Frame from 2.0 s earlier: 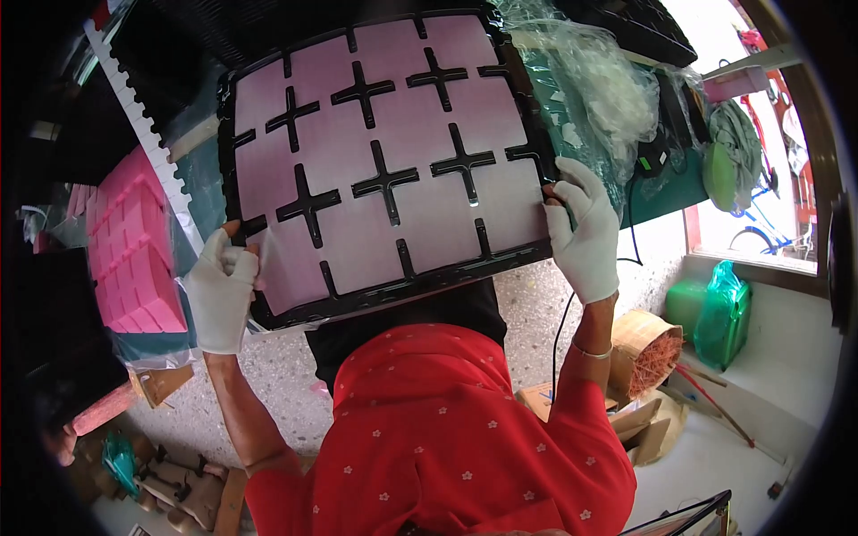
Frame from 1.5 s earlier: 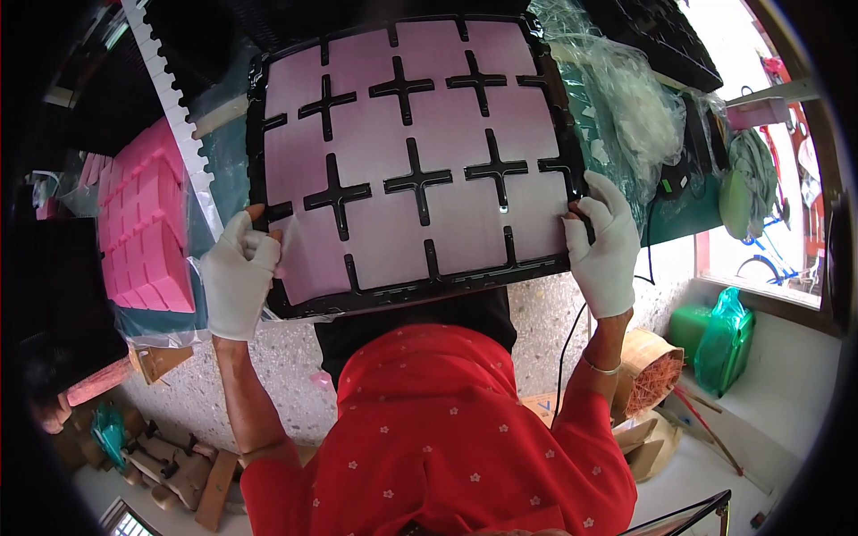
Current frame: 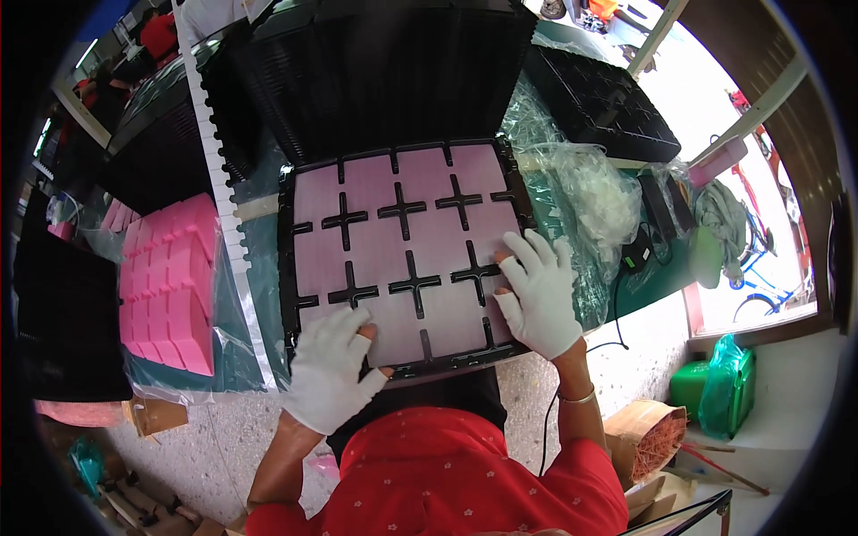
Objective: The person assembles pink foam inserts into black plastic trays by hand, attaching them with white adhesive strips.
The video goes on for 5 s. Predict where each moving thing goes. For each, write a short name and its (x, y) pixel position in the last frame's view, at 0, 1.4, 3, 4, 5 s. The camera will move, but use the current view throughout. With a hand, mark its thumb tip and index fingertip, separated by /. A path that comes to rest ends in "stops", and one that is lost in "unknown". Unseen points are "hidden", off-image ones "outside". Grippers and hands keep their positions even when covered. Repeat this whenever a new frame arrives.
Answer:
left hand: (380, 370)/(366, 332) (348, 262)/(309, 222) (382, 389)/(342, 344) (365, 306)/(317, 276) (364, 226)/(322, 194)
right hand: (502, 292)/(506, 263) (471, 196)/(485, 165) (507, 329)/(514, 295) (474, 249)/(492, 218) (458, 197)/(469, 169)

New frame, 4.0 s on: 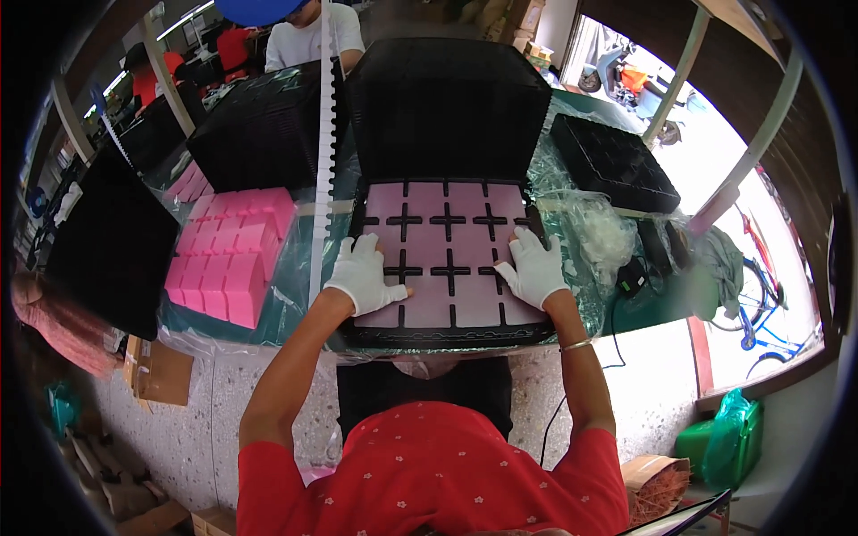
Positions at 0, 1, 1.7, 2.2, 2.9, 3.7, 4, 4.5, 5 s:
black plastic tray with pink foam insert: (448, 248) (448, 248) (448, 248) (448, 248) (457, 243) (487, 182) (538, 31) (443, 41) (444, 52)
left hand: (409, 291)/(372, 264) (417, 234)/(385, 207) (412, 229)/(387, 214) (337, 256)/(329, 243) (349, 275)/(342, 269) (315, 156)/(344, 151) (414, 73)/(391, 54) (345, 78)/(343, 74) (351, 90)/(346, 85)
right hand: (500, 263)/(516, 243) (492, 224)/(502, 206) (497, 217)/(506, 201) (572, 251)/(566, 248) (562, 271)/(559, 267) (609, 184)/(612, 172) (638, 154)/(634, 127) (551, 69)/(547, 72) (547, 88)/(543, 79)

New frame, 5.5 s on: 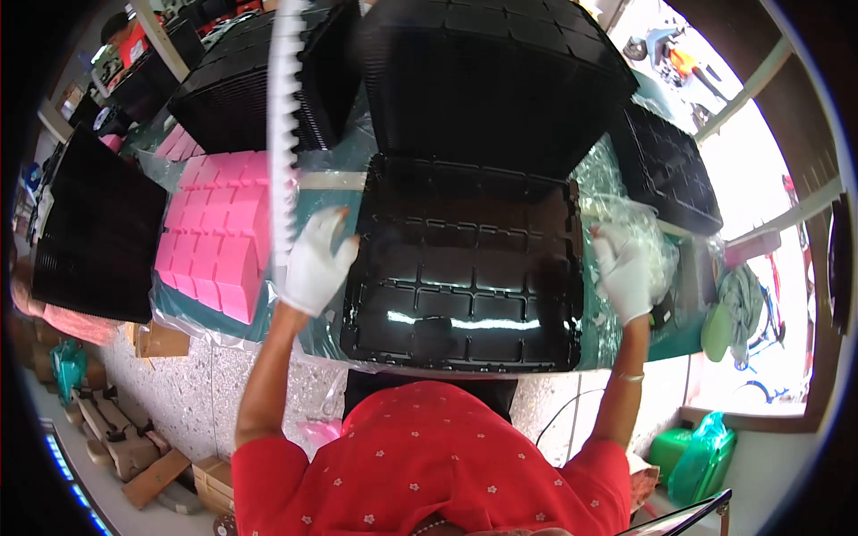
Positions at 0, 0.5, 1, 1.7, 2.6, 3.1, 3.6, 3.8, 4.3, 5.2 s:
long white strip of adhesive tabs: (283, 147) (283, 147) (353, 164) (420, 174) (369, 192) (411, 185) (368, 159) (322, 195) (307, 218) (318, 183)
small white adhesive tab: hidden hidden hidden (446, 302) (545, 205) stops
small white adhesive tab: hidden hidden hidden hidden hidden hidden (436, 281) (440, 192) (412, 186) hidden
left hand: (352, 238)/(343, 210) (360, 297)/(350, 282) (355, 233)/(360, 236) (436, 237)/(441, 237) (397, 290)/(408, 287) (426, 266)/(438, 265) (384, 242)/(398, 240) (334, 277)/(347, 278) (324, 301)/(335, 302) (322, 265)/(339, 253)
right hand: (596, 240)/(596, 233) (541, 289)/(552, 269) (416, 312)/(421, 291) (459, 308)/(457, 316) (557, 197)/(568, 191) (432, 293)/(442, 281) (448, 286)/(452, 292) (447, 194)/(451, 189) (412, 185)/(423, 179) (410, 214)/(412, 194)

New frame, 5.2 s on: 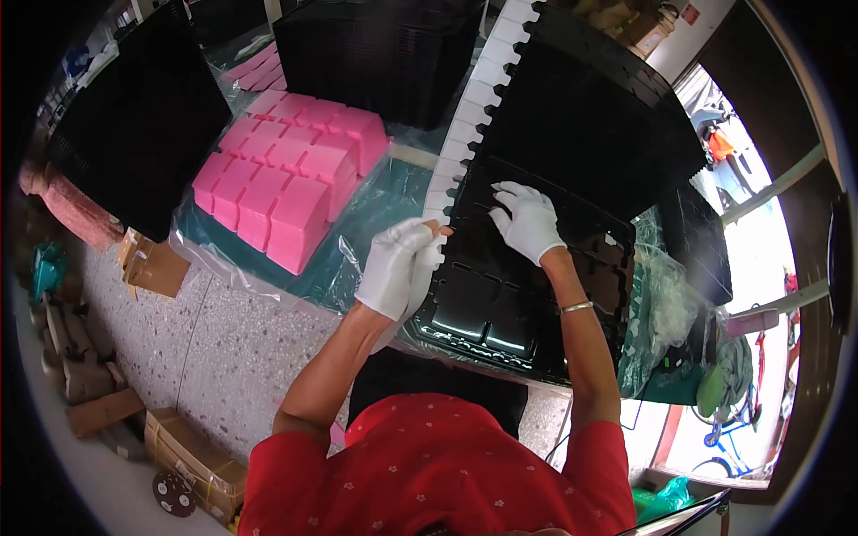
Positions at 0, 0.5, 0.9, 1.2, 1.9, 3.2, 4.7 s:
long white strip of adhesive tabs: (459, 147) (438, 151) (456, 142) (510, 152) (470, 140) (500, 100) (485, 122)
left hand: (421, 230)/(437, 224) (412, 244)/(427, 241) (426, 235)/(438, 238) (477, 232)/(494, 232) (478, 220)/(485, 206) (487, 170)/(476, 162) (477, 177)/(466, 159)
right hand: (492, 213)/(496, 196) (498, 185)/(501, 190) (688, 281)/(686, 276) (684, 289)/(683, 283) (487, 304)/(474, 266) (515, 207)/(509, 189) (517, 211)/(506, 206)

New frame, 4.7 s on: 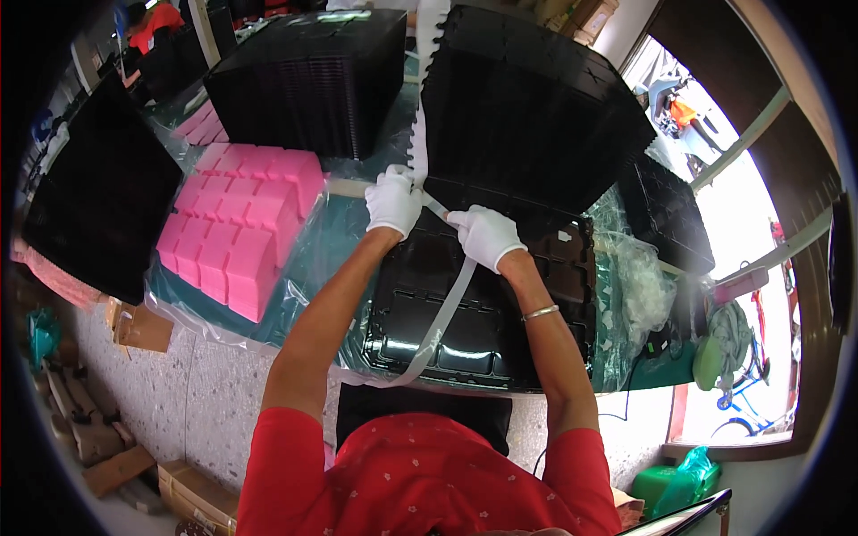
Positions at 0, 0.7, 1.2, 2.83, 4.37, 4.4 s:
long white strip of adhesive tabs: (418, 141) (374, 174) (410, 197) (348, 247) (398, 202) (402, 209)
left hand: (420, 196)/(408, 181) (367, 283)/(376, 276) (422, 327)/(409, 319) (353, 349)/(353, 338) (416, 317)/(421, 305) (423, 310)/(433, 297)
right hand: (463, 225)/(452, 221) (485, 309)/(474, 293) (438, 327)/(433, 314) (414, 358)/(416, 334) (644, 306)/(646, 296) (633, 307)/(634, 293)

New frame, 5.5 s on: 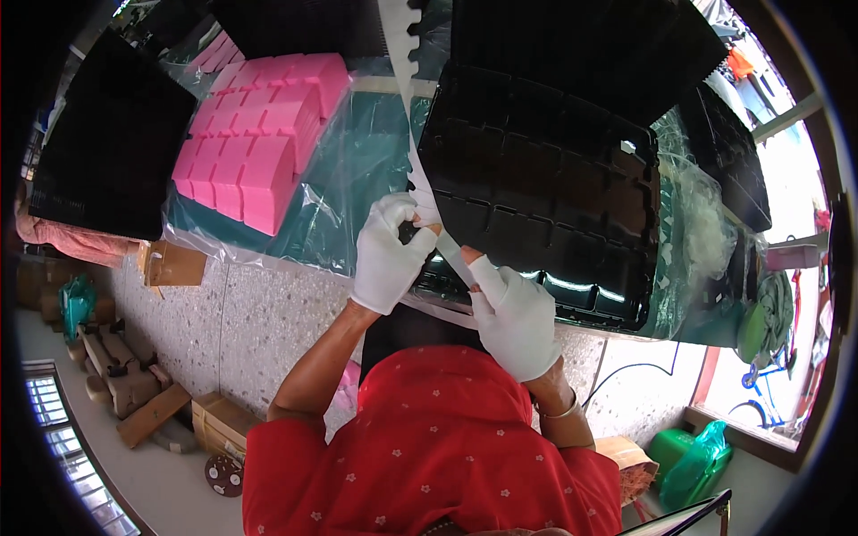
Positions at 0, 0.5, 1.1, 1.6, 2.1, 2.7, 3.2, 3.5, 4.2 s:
long white strip of adhesive tabs: (417, 167) (427, 169) (431, 167) (420, 172) (425, 144) (481, 113) (523, 111) (470, 99) (339, 96)
small white adhesive tab: hidden hidden hidden hidden hidden hidden hidden (512, 291) (612, 276)
left hand: (429, 233)/(416, 225) (429, 233)/(419, 227) (444, 242)/(422, 212) (443, 240)/(421, 207) (425, 220)/(418, 213) (473, 272)/(462, 262) (496, 295)/(487, 284) (485, 300)/(481, 287) (369, 243)/(360, 238)
right hand: (480, 285)/(471, 259) (485, 281)/(464, 255) (478, 281)/(463, 256) (488, 281)/(467, 259) (465, 296)/(456, 275) (622, 241)/(608, 221) (526, 277)/(486, 283) (521, 295)/(513, 284) (624, 277)/(626, 276)

